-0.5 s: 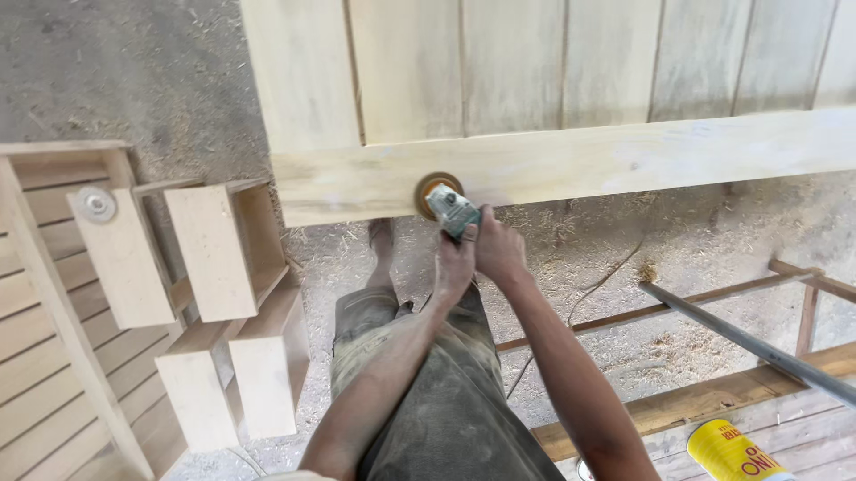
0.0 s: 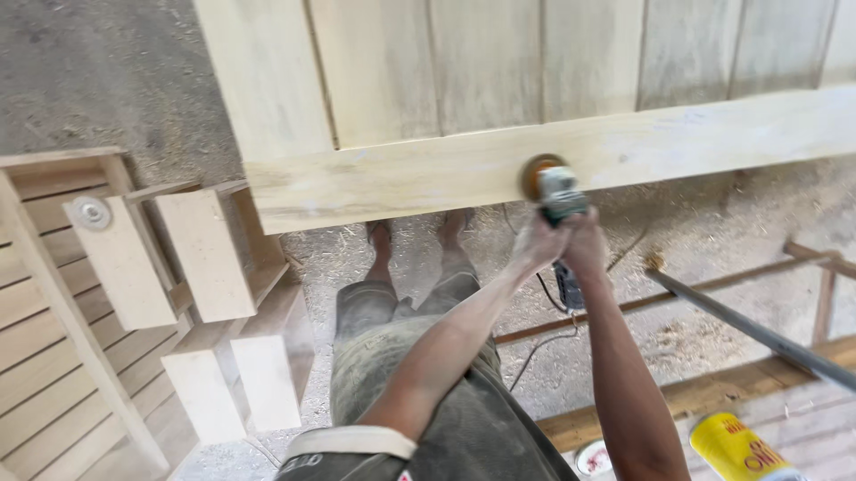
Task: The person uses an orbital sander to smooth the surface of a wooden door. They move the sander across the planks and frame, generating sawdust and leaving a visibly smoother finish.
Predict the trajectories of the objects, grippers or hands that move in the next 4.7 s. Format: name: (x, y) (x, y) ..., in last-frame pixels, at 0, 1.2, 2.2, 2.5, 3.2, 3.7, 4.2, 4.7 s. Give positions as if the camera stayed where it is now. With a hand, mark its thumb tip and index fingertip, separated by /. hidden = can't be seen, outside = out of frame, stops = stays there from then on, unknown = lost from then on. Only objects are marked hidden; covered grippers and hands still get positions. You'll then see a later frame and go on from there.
teal and silver power sander with orange disc: (562, 200) (454, 192) (559, 157) (643, 92) (437, 108) (536, 76) (579, 61) outside
left hand: (577, 215)/(576, 215) (473, 206)/(455, 203) (591, 166)/(568, 159) (685, 94)/(665, 98) (464, 103)/(463, 111) (560, 83)/(524, 101) (615, 51)/(593, 63) outside
right hand: (563, 222)/(581, 217) (463, 209)/(482, 200) (573, 167)/(583, 161) (654, 109)/(658, 104) (466, 104)/(473, 93) (561, 83)/(569, 74) (598, 72)/(605, 60) (671, 4)/(676, 0)

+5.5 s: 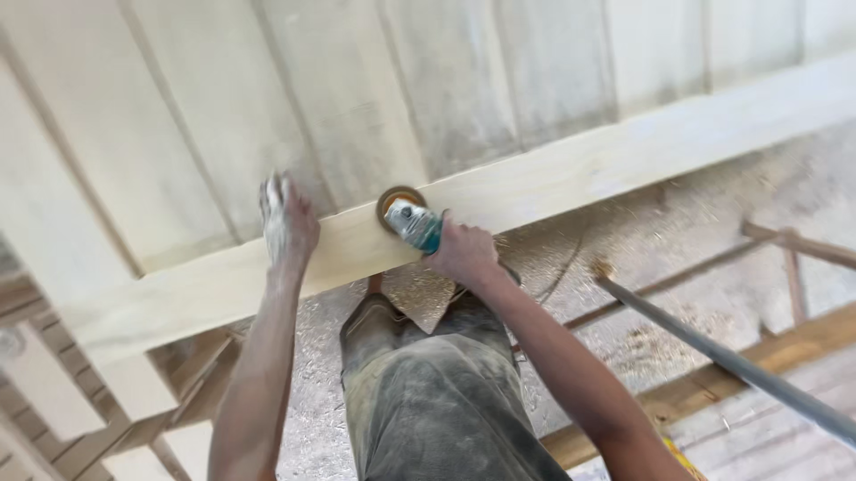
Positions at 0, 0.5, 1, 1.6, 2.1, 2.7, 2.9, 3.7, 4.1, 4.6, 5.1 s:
teal and silver power sander with orange disc: (419, 227) (589, 193) (745, 151) (310, 287) (519, 296) (581, 251) (407, 276) (569, 239) (683, 188) (814, 155) (440, 274)
left hand: (311, 203)/(296, 171) (411, 272)/(376, 251) (562, 283)/(553, 275) (321, 290)/(328, 282) (543, 315)/(527, 301) (602, 275)/(582, 271) (428, 286)/(413, 276) (600, 237)/(568, 240) (730, 189)/(699, 197) (844, 163)/(798, 183) (464, 279)/(459, 287)
right hand: (430, 258)/(453, 227) (579, 229)/(608, 203) (705, 173)/(735, 158) (332, 300)/(347, 278) (531, 314)/(543, 300) (568, 273)/(584, 262) (427, 291)/(441, 271) (592, 246)/(596, 237) (702, 202)/(706, 195) (778, 176)/(774, 172) (474, 284)/(477, 266)

